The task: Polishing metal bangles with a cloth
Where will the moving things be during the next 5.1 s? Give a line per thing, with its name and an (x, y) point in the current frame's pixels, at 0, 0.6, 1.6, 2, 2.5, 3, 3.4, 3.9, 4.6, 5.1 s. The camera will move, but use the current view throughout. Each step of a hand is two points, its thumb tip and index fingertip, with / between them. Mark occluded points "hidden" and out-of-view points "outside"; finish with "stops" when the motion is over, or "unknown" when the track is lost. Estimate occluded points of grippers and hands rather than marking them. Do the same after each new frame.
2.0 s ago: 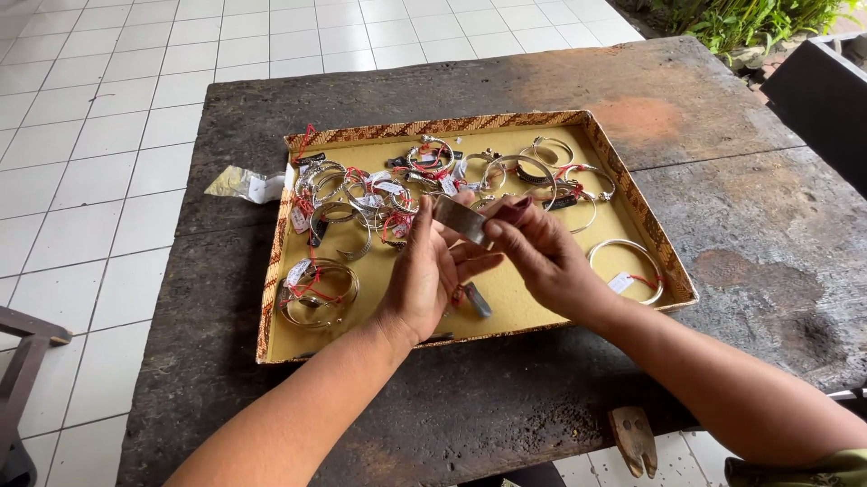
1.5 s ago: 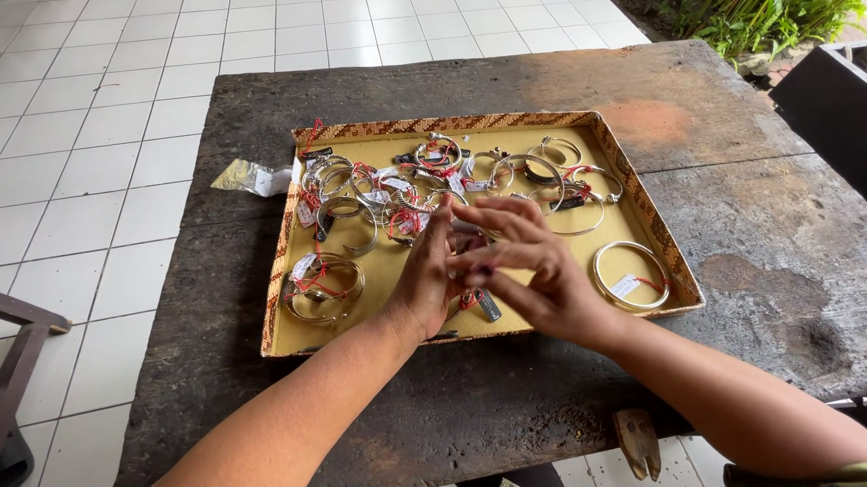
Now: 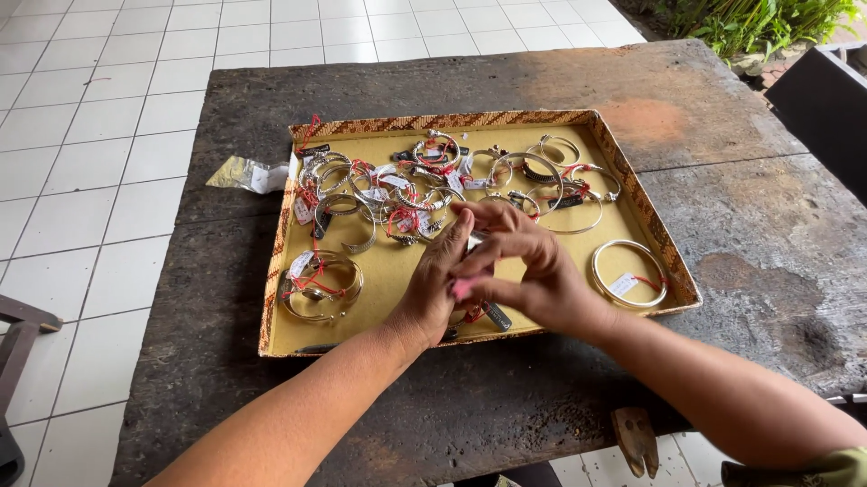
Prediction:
wide silver cuff bangle: (474, 264) (486, 284) (548, 274) (642, 261) (639, 277) (650, 280) stops
maroon polishing cloth: (465, 287) (490, 241) (526, 229) (604, 230) (608, 242) (613, 153) (617, 130) (623, 121) (527, 191) (526, 190)
large thin silver bangle: (569, 210) (569, 210) (569, 210) (569, 210) (569, 210) (569, 210) (560, 185) (550, 150) (520, 123) (508, 114)
twisted silver bangle with white tag: hidden hidden hidden (530, 211) (530, 211) (567, 198) (594, 189) (566, 227) (514, 207) (517, 194)
small bangle with black tag: hidden hidden hidden (508, 218) (508, 218) (526, 218) (538, 219) (487, 237) stops
left hand: (475, 212)/(502, 241) (479, 224)/(506, 230) (513, 224)/(552, 245) (573, 309)/(583, 285) (502, 244)/(508, 233) (542, 240)/(549, 228) (575, 196)/(581, 193) (505, 158)/(520, 159) (476, 148)/(492, 144) (474, 146)/(491, 142)
right hand: (450, 296)/(455, 275) (473, 257)/(478, 247) (533, 236)/(514, 215) (612, 239)/(623, 228) (617, 257)/(625, 246) (625, 165)/(618, 155) (633, 140)/(624, 129) (635, 135)/(618, 126) (517, 186)/(506, 182) (507, 198)/(502, 197)

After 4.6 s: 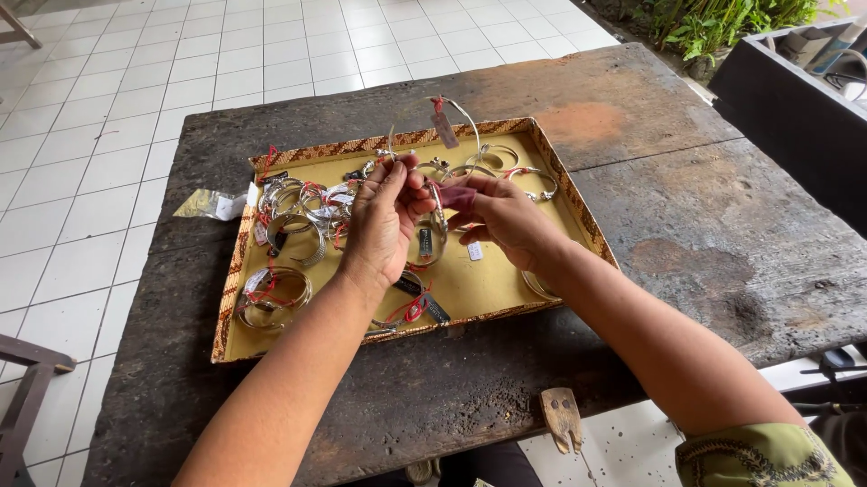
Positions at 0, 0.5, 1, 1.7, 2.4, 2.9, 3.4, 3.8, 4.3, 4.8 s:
maroon polishing cloth: (458, 199) (456, 198) (462, 198) (482, 184) (460, 224) (478, 151) (347, 228) (390, 203) (391, 242) (402, 238)
large thin silver bangle: (435, 138) (420, 132) (429, 140) (400, 153) (372, 111) (400, 196) (363, 247) (400, 230) (395, 263) (393, 258)
twisted silver bangle with white tag: (438, 214) (438, 201) (445, 212) (432, 221) (439, 254) stops
left hand: (400, 164)/(415, 159) (396, 163)/(412, 158) (395, 166)/(410, 161) (380, 170)/(398, 163) (321, 133)/(346, 133) (362, 208)/(391, 215) (358, 244)/(387, 258) (390, 268)/(409, 281) (396, 284)/(413, 297) (395, 282)/(418, 283)
right hand: (447, 195)/(439, 192) (439, 206)/(435, 206) (441, 202)/(431, 190) (449, 202)/(454, 195) (447, 242)/(447, 234) (487, 150)/(465, 118) (370, 237)/(340, 238) (404, 188)/(392, 182) (399, 253)/(386, 238) (405, 273)/(395, 254)

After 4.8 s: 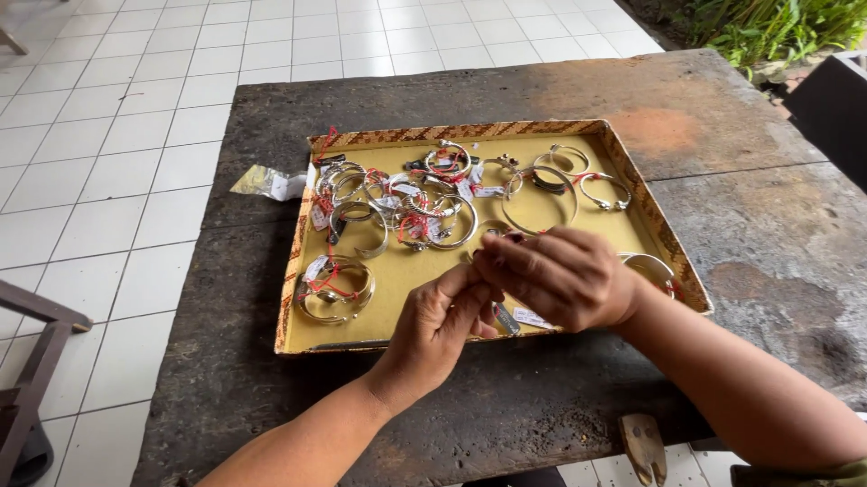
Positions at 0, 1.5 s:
maroon polishing cloth: (499, 243) (488, 218)
right hand: (499, 281)/(489, 259) (495, 222)/(488, 206)

